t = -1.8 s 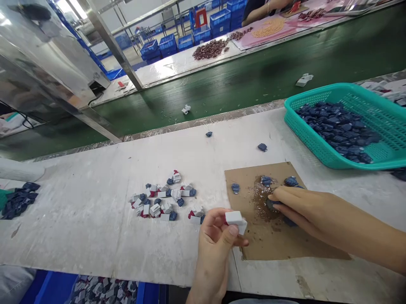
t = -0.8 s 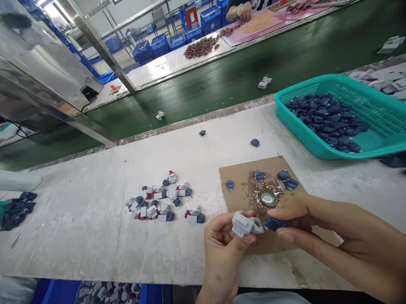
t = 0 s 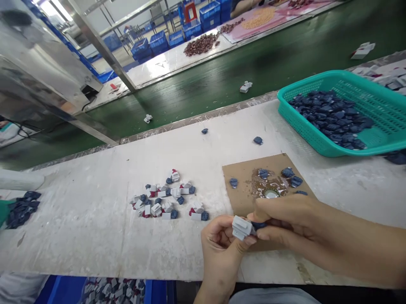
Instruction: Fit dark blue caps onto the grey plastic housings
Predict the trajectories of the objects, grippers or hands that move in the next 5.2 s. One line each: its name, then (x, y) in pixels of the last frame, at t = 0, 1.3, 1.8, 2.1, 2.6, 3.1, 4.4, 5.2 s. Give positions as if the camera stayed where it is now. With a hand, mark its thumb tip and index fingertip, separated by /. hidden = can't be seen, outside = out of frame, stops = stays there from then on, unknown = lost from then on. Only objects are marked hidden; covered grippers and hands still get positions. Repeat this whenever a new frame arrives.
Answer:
grey plastic housing: (242, 228) hidden (204, 228) (204, 228) (204, 228) (204, 228) (204, 228) hidden
dark blue cap: (258, 225) hidden (207, 218) (207, 218) (207, 218) (207, 218) (207, 218) hidden
grey plastic housing: (148, 119) (166, 167) (250, 235) (241, 218) (241, 214) (237, 209) (274, 229) (219, 223)
dark blue cap: hidden outside (389, 184) (378, 197) (364, 213) (277, 193) (293, 227) (224, 214)
left hand: (266, 235)/(248, 225) (162, 157)/(170, 151) (249, 225)/(245, 213) (244, 214)/(244, 205) (247, 211)/(246, 202) (239, 208)/(236, 197) (280, 232)/(273, 222) (216, 240)/(209, 205)
right hand: (246, 226)/(263, 240) outside (392, 184)/(394, 186) (369, 211)/(334, 198) (373, 214)/(340, 205) (286, 191)/(284, 202) (269, 182)/(255, 202) (193, 185)/(207, 216)

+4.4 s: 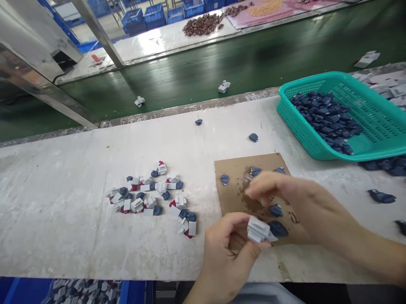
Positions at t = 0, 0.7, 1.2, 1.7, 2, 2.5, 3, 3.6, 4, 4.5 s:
grey plastic housing: (259, 231) (205, 221) (206, 193) stops
dark blue cap: (278, 229) (210, 213) (207, 186) stops
grey plastic housing: (140, 101) (140, 101) (109, 102) (147, 148) (196, 207) (237, 216) (244, 222) (238, 223) (255, 240) (254, 271)
dark blue cap: hidden hidden hidden (360, 190) (336, 197) (259, 187) (262, 216) (254, 221) (275, 241) hidden
left hand: (267, 235)/(260, 224) (199, 243)/(195, 204) (120, 97)/(115, 99) unknown
right hand: (268, 184)/(245, 203) (179, 181)/(192, 215) unknown

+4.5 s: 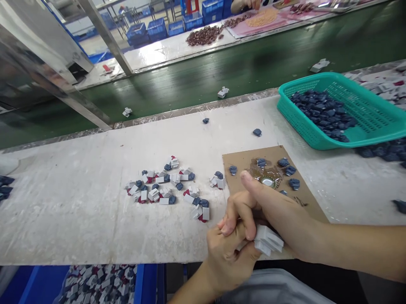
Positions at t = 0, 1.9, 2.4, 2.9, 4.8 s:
grey plastic housing: (268, 241) (224, 177) stops
grey plastic housing: (127, 111) hidden (308, 188) (247, 165) hidden
dark blue cap: hidden hidden (336, 187) (269, 179) hidden
right hand: (235, 170)/(255, 240) (354, 184)/(335, 171) (337, 189)/(319, 184) (271, 183)/(278, 193) unknown

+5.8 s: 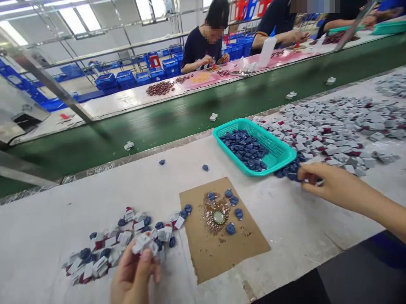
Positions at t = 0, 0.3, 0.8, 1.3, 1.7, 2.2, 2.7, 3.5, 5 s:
grey plastic housing: (145, 245) (169, 253) (180, 241) (184, 243) (187, 249) (190, 254) (192, 260) (189, 283) hidden
dark blue cap: (299, 178) (267, 207) (261, 207) (219, 230) (222, 214) (204, 247) (201, 262) (185, 294) hidden
left hand: (155, 245)/(153, 241) (179, 248)/(178, 240) (184, 242)/(184, 229) (182, 245)/(187, 230) (184, 251)/(186, 241) (185, 256)/(185, 250) (185, 267)/(185, 259) (185, 288)/(187, 289) unknown
right hand: (301, 180)/(299, 186) (273, 212)/(270, 216) (256, 212)/(257, 208) (214, 230)/(210, 239) (228, 218)/(233, 223) (199, 248)/(210, 252) (192, 269)/(209, 270) (151, 214)/(151, 252) unknown

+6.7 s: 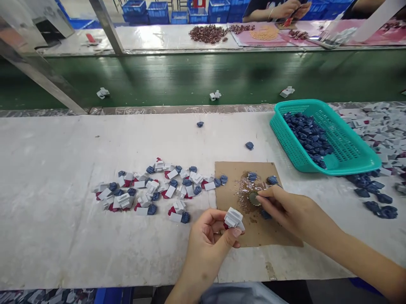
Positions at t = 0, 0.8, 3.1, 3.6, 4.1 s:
grey plastic housing: (234, 220) (238, 226) (219, 227) (219, 227) hidden
dark blue cap: (255, 198) (250, 227) (218, 216) (218, 216) hidden
grey plastic housing: (103, 93) (103, 93) hidden (204, 218) (219, 216)
dark blue cap: hidden hidden (361, 186) (278, 199) (256, 197)
left hand: (243, 225)/(233, 222) (253, 231)/(235, 230) unknown
right hand: (258, 199)/(262, 207) (248, 222)/(257, 236) (368, 182)/(366, 189) (291, 204)/(281, 200) (254, 204)/(260, 209)

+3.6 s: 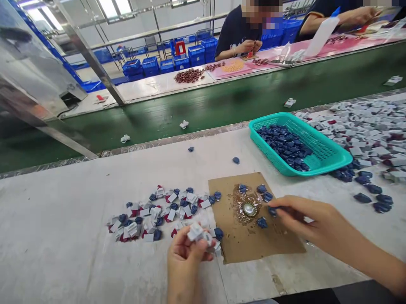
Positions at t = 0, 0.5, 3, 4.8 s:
grey plastic housing: (199, 234) (215, 231) (214, 239) hidden
dark blue cap: (273, 208) (252, 209) (220, 232) hidden
grey plastic housing: (125, 139) (125, 139) (165, 234) (233, 238)
left hand: (210, 234)/(199, 229) (223, 229)/(214, 228) (175, 233)/(161, 231) (235, 238)/(222, 241)
right hand: (280, 210)/(273, 208) (247, 215)/(254, 220) (362, 193)/(366, 201) unknown

